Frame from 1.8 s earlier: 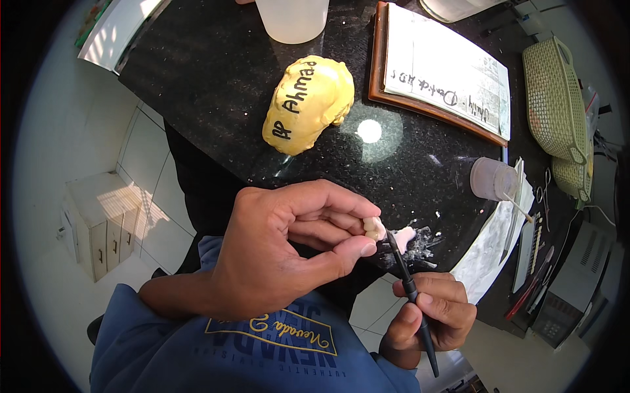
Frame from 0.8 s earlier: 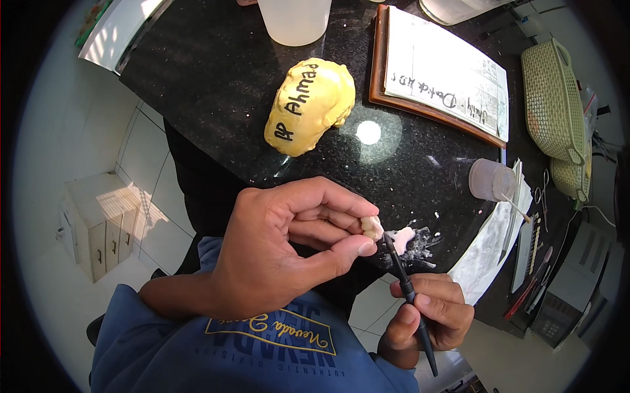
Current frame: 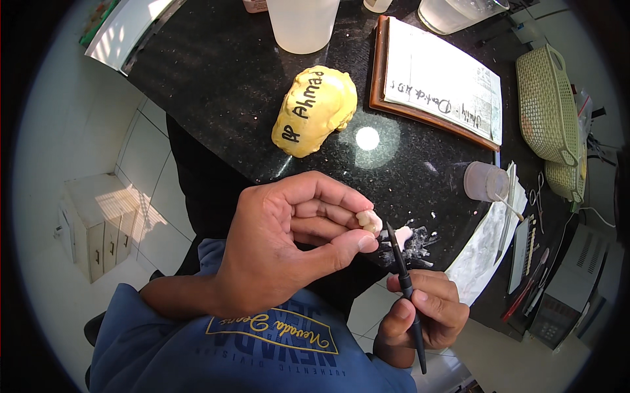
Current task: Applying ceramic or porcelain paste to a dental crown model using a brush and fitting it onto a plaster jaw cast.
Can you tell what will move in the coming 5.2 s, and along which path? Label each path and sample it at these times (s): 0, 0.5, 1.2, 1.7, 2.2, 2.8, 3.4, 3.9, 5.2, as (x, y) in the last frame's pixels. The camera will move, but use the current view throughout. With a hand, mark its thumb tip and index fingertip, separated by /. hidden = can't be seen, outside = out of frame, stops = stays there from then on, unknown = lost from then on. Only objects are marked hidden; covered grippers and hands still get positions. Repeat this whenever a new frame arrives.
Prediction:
small ceramic dental crown: (369, 222) (370, 223) (369, 223) (363, 236) (435, 283) (458, 286) (462, 279) (425, 221) (457, 242)
black-handled brush: (408, 293) (407, 292) (408, 292) (472, 351) (458, 312) (476, 324) (484, 331) (534, 276) hidden
white paper tissue: (487, 244) (487, 244) (487, 244) (487, 244) (487, 244) (514, 243) (533, 259) (534, 248) (534, 248)
left hand: (358, 237)/(361, 209) (357, 239)/(362, 208) (355, 239)/(362, 207) (356, 254)/(367, 217) (420, 293)/(436, 268) (447, 297)/(458, 275) (448, 288)/(465, 267) (406, 234)/(428, 200) (334, 134)/(330, 76)
right hand: (388, 295)/(417, 291) (391, 298)/(419, 293) (388, 296)/(416, 288) (473, 338)/(491, 305) (441, 284)/(454, 274) (462, 299)/(468, 286) (473, 310)/(482, 289) (519, 273)/(510, 269) (464, 242)/(463, 224)

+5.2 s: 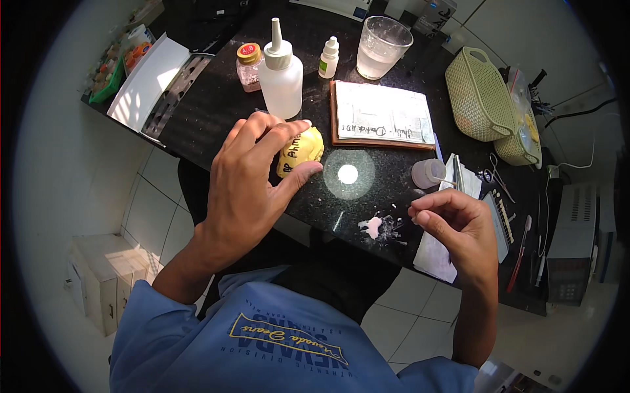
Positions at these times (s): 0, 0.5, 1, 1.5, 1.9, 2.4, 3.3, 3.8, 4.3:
small ceramic dental crown: (414, 218) (416, 214) (422, 215) (400, 229) (399, 236) (402, 240) (404, 242) (410, 240) (412, 246)
yellow plaster jaw cast: (300, 151) (295, 148) (371, 220) (372, 224) (375, 225) (380, 220) (388, 217) (391, 221) (396, 230)
left hand: (311, 165)/(303, 131) (297, 159)/(298, 119) (370, 237)/(362, 178) (377, 242)/(361, 182) (381, 244)/(365, 180) (385, 242)/(375, 174) (394, 246)/(388, 171) (396, 245)/(388, 178) (398, 236)/(392, 188)
right hand: (419, 216)/(415, 205) (425, 207)/(423, 207) (429, 215)/(432, 212) (415, 230)/(415, 224) (413, 238)/(415, 230) (411, 246)/(414, 234) (406, 247)/(412, 234) (416, 245)/(415, 237) (424, 251)/(423, 242)

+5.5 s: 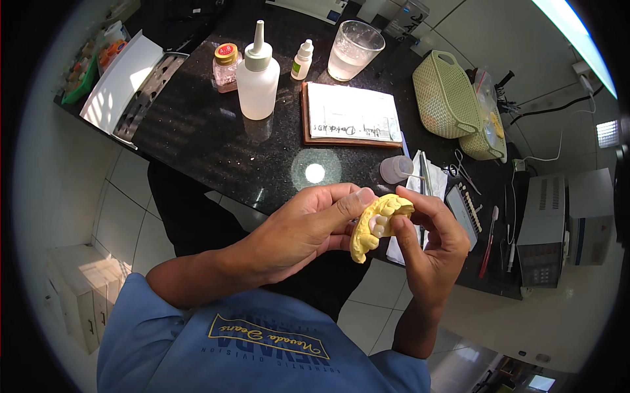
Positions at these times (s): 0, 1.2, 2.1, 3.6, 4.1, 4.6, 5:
small ceramic dental crown: (378, 225) (365, 224) hidden (373, 224) (369, 234) (365, 243) (362, 242)
yellow plaster jaw cast: (376, 222) (370, 208) (378, 220) (369, 216) (375, 218) (377, 214) (376, 212)
left hand: (366, 190)/(382, 208) (367, 230)/(379, 183) (364, 242)/(385, 198) (360, 229)/(381, 185) (365, 240)/(380, 199) (364, 243)/(379, 211) (360, 245)/(374, 215)
right hand: (396, 220)/(406, 186) (365, 250)/(403, 226) unknown

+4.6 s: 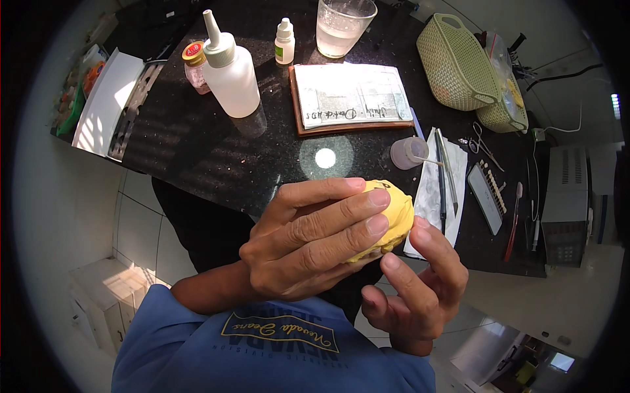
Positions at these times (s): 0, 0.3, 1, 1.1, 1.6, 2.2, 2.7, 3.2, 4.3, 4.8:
small ceramic dental crown: (372, 254) (369, 253) (364, 250) (358, 219) (413, 161) (444, 134) (435, 125) (436, 129) stops
yellow plaster jaw cast: (385, 218) (384, 215) (375, 230) (369, 209) (413, 150) (438, 114) (417, 101) stops
left hand: (373, 249)/(385, 219) (368, 251)/(380, 224) (371, 252)/(377, 203) (370, 234)/(368, 177) (366, 113)/(397, 133) (432, 112)/(433, 90) (415, 132)/(403, 61) (415, 141)/(403, 63) stops
right hand: (357, 293)/(385, 258) (356, 272)/(372, 252) (421, 238)/(419, 195) (390, 233)/(405, 187) (442, 135)/(435, 104) (470, 98)/(483, 59) (465, 122)/(469, 103) (439, 135)/(456, 110) (433, 134)/(452, 106) (437, 132)/(459, 98)

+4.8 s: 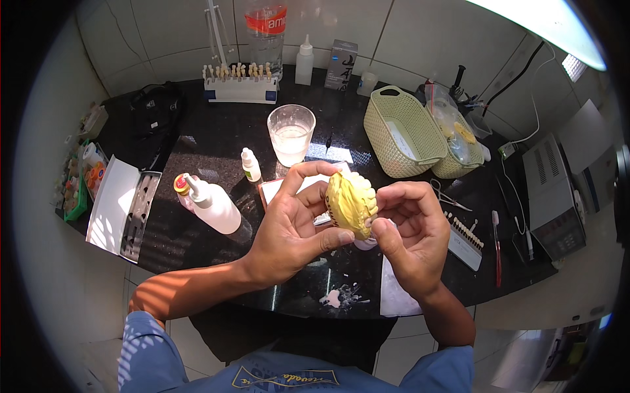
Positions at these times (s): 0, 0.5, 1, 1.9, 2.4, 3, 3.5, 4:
small ceramic dental crown: (371, 225) (361, 234) (351, 243) (341, 282) (336, 282) (336, 284) (365, 289) (375, 285)
black-handled brush: (408, 258) (408, 258) (408, 258) (442, 231) (440, 242) (438, 255) stops
yellow plaster jaw cast: (351, 203) (350, 206) (334, 232) (324, 272) (316, 273) (318, 274) (347, 281) (355, 278)
white paper tissue: (398, 285) (398, 285) (398, 285) (398, 285) (398, 285) (407, 246) (409, 243) (428, 243)
silver metal craft knife: (410, 238) (410, 238) (410, 238) (410, 238) (410, 238) (406, 217) (404, 216) (404, 211)
left hand: (353, 238)/(336, 169) (353, 239)/(334, 170) (338, 256)/(322, 191) (323, 296)/(310, 231) (326, 301)/(296, 238) (327, 301)/(299, 241) (355, 308)/(327, 246) (360, 302)/(333, 243)
right hand: (372, 224)/(386, 189) (377, 223)/(394, 179) (450, 239)/(452, 235) (450, 256)/(454, 250) (422, 215)/(421, 205) (432, 192)/(433, 178) (436, 204)/(436, 200) (447, 205)/(448, 192)

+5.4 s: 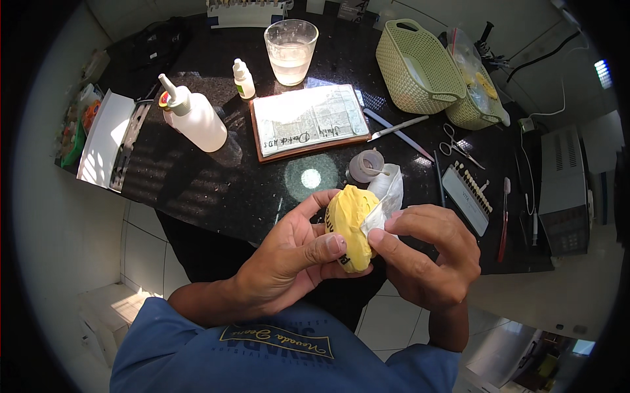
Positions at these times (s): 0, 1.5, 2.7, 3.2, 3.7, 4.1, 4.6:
small ceramic dental crown: hidden (342, 213) (328, 189) (323, 180) (327, 186) (324, 185) (330, 185)
black-handled brush: (439, 181) hidden hidden (414, 254) (382, 245) (483, 220) (422, 180)
yellow plaster jaw cast: (352, 226) (324, 209) (311, 188) (307, 181) (309, 185) (307, 184) (312, 185)
white paper tissue: (385, 199) (426, 193) stops
left hand: (343, 236)/(350, 197) (324, 245)/(351, 182) (311, 225)/(331, 178) (310, 217)/(326, 170) (312, 220)/(327, 176) (310, 217)/(324, 177) (313, 212)/(329, 178)
right hand: (385, 253)/(379, 233) (380, 234)/(398, 213) (523, 238)/(527, 231) (413, 242)/(427, 231) (369, 236)/(386, 222) (445, 210)/(450, 200) (441, 169)/(442, 150)

